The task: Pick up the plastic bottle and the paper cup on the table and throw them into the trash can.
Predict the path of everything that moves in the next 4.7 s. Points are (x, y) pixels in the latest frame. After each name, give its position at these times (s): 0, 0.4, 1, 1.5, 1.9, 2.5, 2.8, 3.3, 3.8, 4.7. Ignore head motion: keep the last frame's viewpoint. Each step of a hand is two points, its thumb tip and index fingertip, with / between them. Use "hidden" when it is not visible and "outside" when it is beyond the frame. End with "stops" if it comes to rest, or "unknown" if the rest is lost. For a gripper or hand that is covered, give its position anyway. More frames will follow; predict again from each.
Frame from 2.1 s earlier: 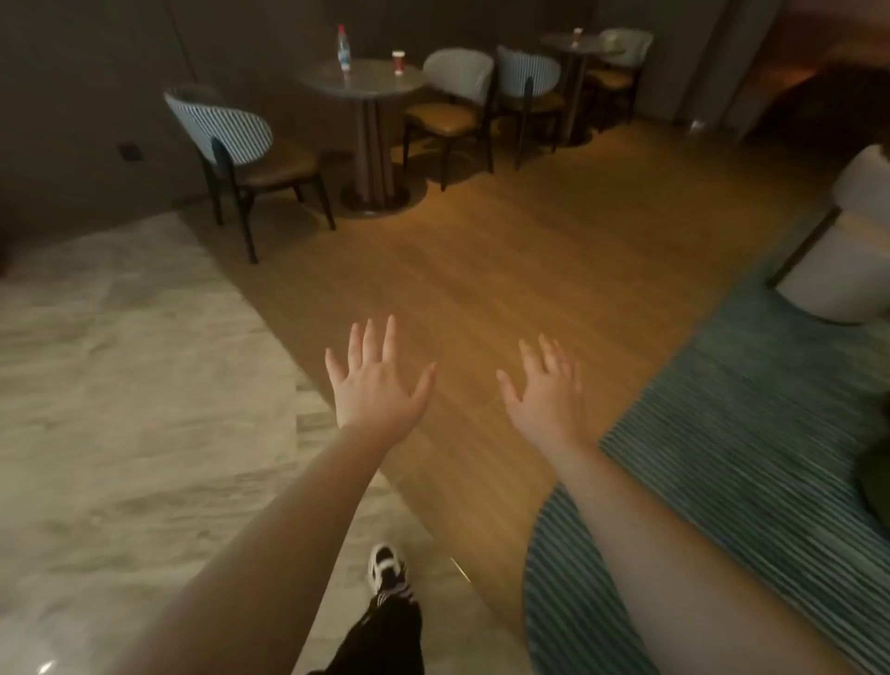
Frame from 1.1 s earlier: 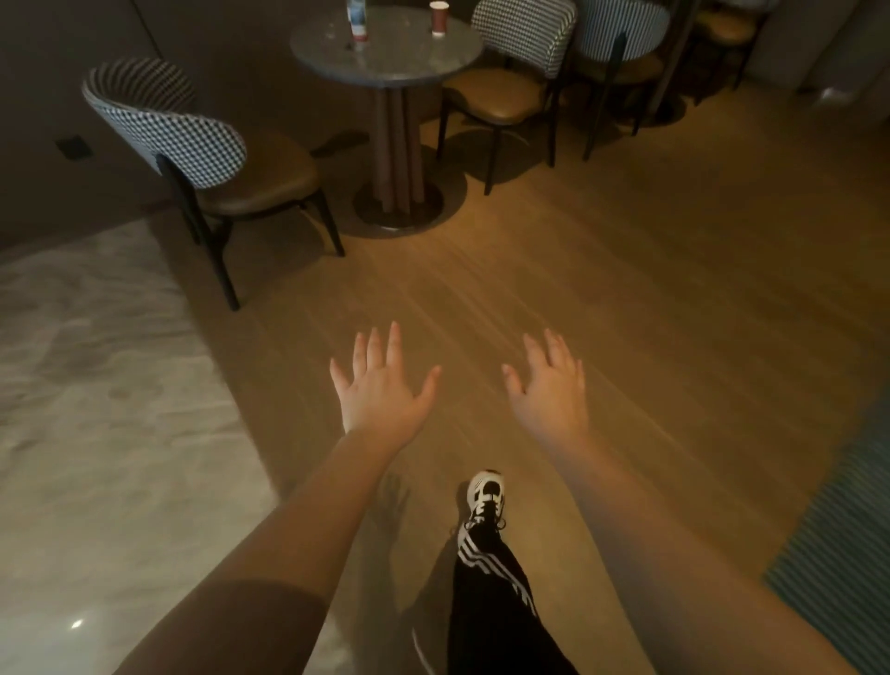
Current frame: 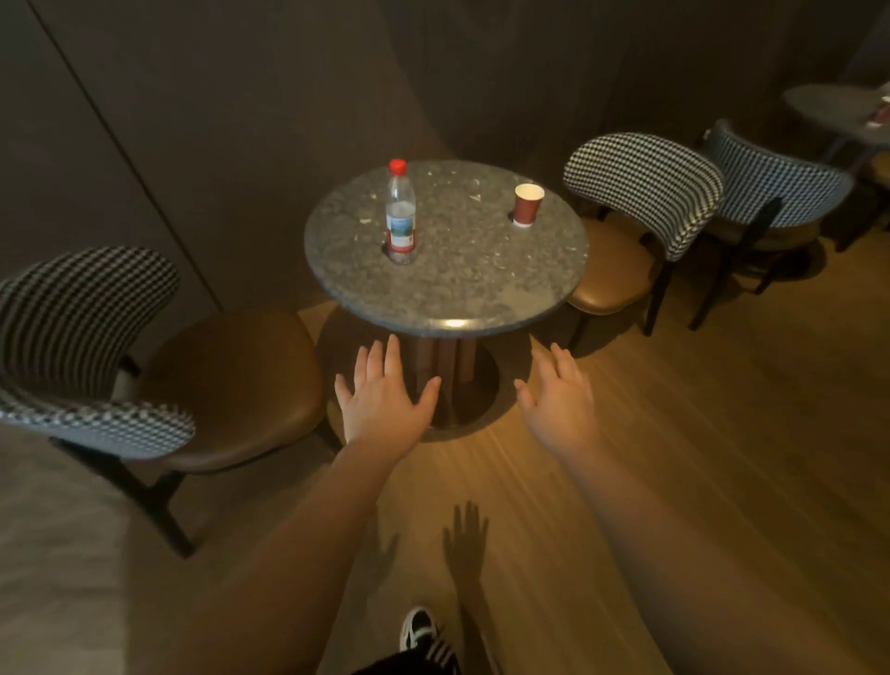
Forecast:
clear plastic bottle with red cap: (400, 214) (400, 214) (408, 191) (463, 169) (545, 192) (717, 381) (839, 657) hidden hidden hidden
red paper cup: (527, 205) (527, 205) (527, 205) (529, 202) (595, 228) (734, 495) outside hidden hidden hidden
left hand: (432, 374)/(390, 333) (430, 250)/(386, 233) (435, 179)/(404, 168) (487, 162)/(467, 148) (562, 191)/(548, 172) (719, 391)/(742, 363) outside unknown
right hand: (520, 377)/(537, 347) (508, 268)/(520, 252) (518, 207)/(531, 190) (519, 199)/(538, 182) (579, 223)/(608, 207) (711, 461)/(775, 496) outside unknown

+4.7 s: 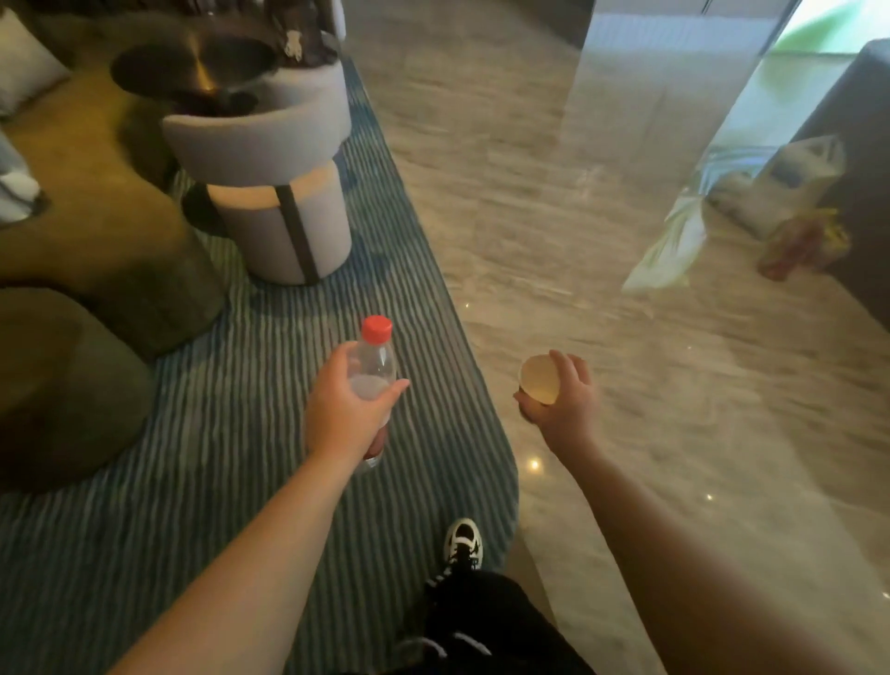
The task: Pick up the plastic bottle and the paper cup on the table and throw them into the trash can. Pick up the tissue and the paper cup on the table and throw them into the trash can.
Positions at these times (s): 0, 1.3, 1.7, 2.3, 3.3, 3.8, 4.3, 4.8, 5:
clear plastic bottle with red cap: (371, 383) (362, 53) (354, 30) (312, 46) (302, 101) hidden hidden hidden hidden
red paper cup: (540, 381) (413, 50) (397, 21) (343, 32) (310, 98) hidden hidden hidden hidden
left hand: (408, 380)/(367, 348) (375, 31)/(356, 26) (365, 11)/(348, 9) (318, 31)/(302, 31) (311, 90)/(297, 92) (310, 26)/(302, 34) (353, 20)/(358, 28) (375, 61)/(384, 76) (369, 71)/(377, 86)
right hand: (515, 392)/(549, 351) (405, 57)/(413, 43) (392, 27)/(394, 15) (343, 37)/(338, 30) (317, 97)/(306, 95) (306, 32)/(294, 36) (329, 24)/(316, 30) (335, 61)/(320, 68) (329, 73)/(313, 81)

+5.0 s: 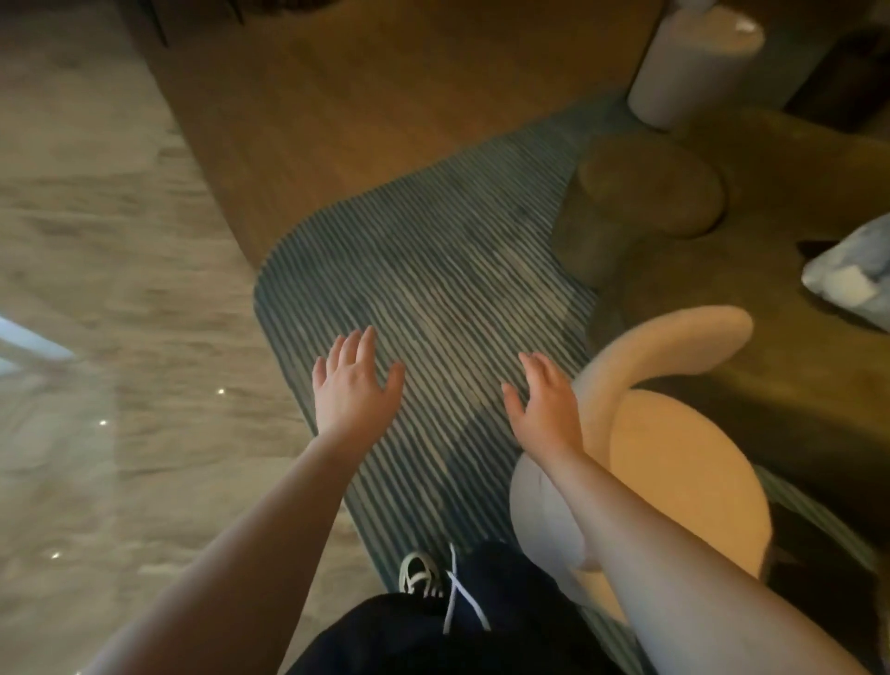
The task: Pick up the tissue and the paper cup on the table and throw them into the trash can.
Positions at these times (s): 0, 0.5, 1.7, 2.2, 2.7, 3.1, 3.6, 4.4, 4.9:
crumpled white tissue: (745, 25) (745, 25) (745, 25) (745, 25) (745, 25) (745, 25) (764, 13) outside outside
left hand: (397, 357)/(366, 324) (421, 168)/(401, 154) outside outside outside outside outside outside outside
right hand: (507, 383)/(522, 352) (496, 199)/(509, 190) outside outside outside outside outside outside outside

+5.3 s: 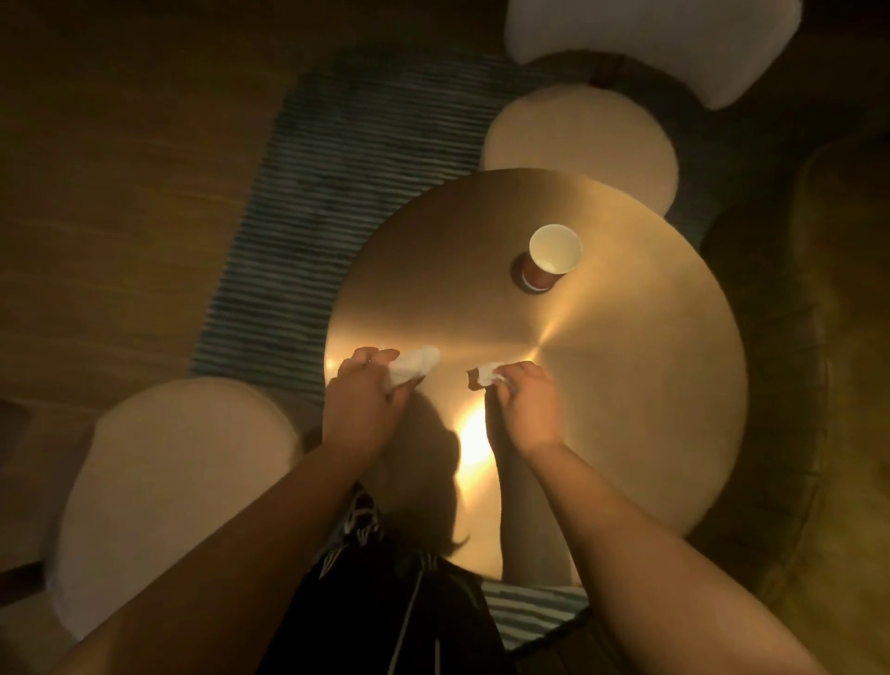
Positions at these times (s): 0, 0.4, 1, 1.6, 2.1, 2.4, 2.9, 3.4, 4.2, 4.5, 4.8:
crumpled white tissue: (410, 366) (482, 286) (463, 238) (485, 267) (647, 529) outside outside hidden hidden hidden hidden
crumpled white tissue: (489, 374) (506, 336) (454, 276) hidden hidden hidden hidden hidden hidden hidden hidden
red paper cup: (549, 257) (549, 257) (548, 257) (567, 304) outside outside outside outside hidden hidden hidden
left hand: (407, 378)/(394, 352) (503, 298)/(493, 304) (462, 252)/(453, 257) (481, 279)/(467, 276) (628, 519)/(615, 502) outside outside outside unknown
right hand: (502, 381)/(495, 371) (487, 324)/(489, 301) (522, 264)/(575, 226) (534, 298)/(591, 264) (659, 646)/outside outside outside unknown

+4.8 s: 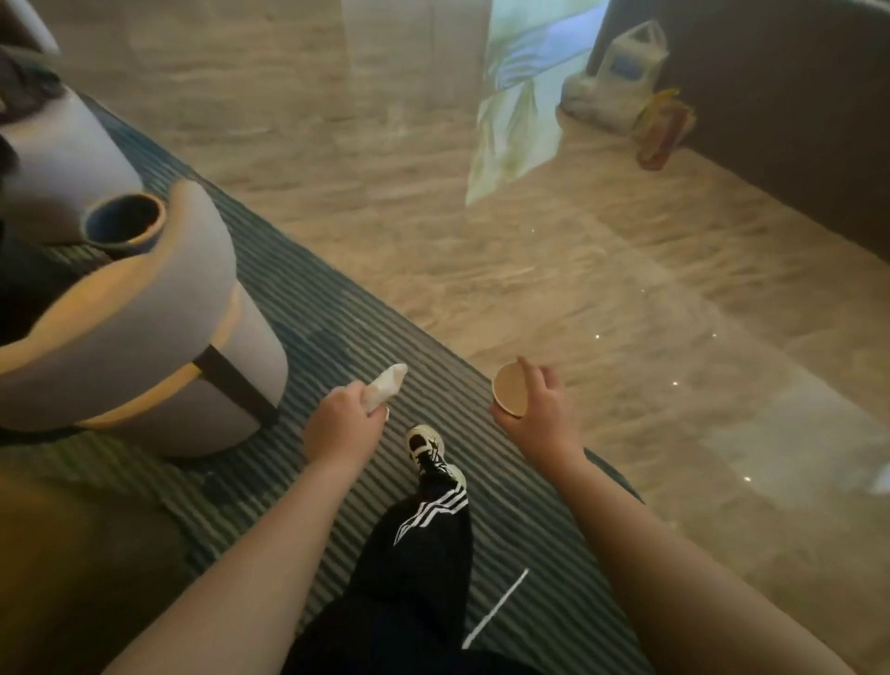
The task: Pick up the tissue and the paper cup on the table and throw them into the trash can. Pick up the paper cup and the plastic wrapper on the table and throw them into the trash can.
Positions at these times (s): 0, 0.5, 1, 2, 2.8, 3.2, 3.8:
crumpled white tissue: (382, 387) (314, 160) (240, 100) (76, 95) (96, 192) hidden hidden
red paper cup: (512, 390) (412, 150) (298, 56) (93, 51) (83, 180) (43, 129) hidden
left hand: (381, 398)/(370, 409) (318, 167)/(311, 175) (247, 105)/(243, 108) (82, 96)/(86, 103) (102, 182)/(94, 207) (70, 129)/(75, 153) (105, 44)/(136, 65)
right hand: (489, 404)/(521, 353) (398, 164)/(411, 129) (295, 72)/(285, 43) (101, 60)/(75, 52) (100, 180)/(64, 183) (54, 119)/(22, 126) (62, 52)/(31, 68)

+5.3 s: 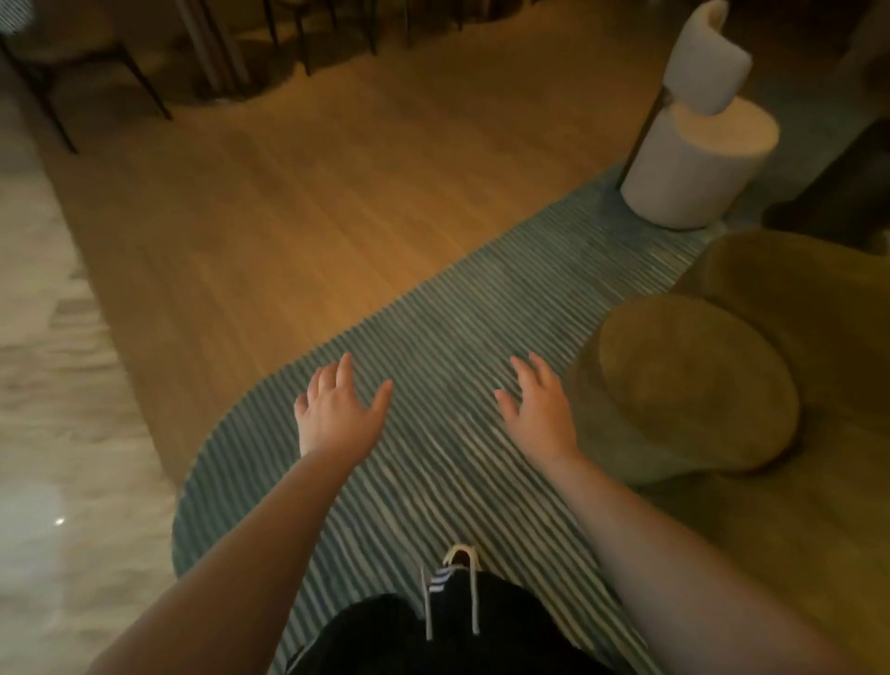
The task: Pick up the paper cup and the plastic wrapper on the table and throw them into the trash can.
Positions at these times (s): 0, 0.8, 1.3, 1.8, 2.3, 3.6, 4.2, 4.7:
left hand: (387, 380)/(344, 353) (396, 49)/(376, 47) outside outside outside outside outside outside
right hand: (499, 388)/(514, 359) (459, 74)/(473, 70) outside outside outside outside outside outside

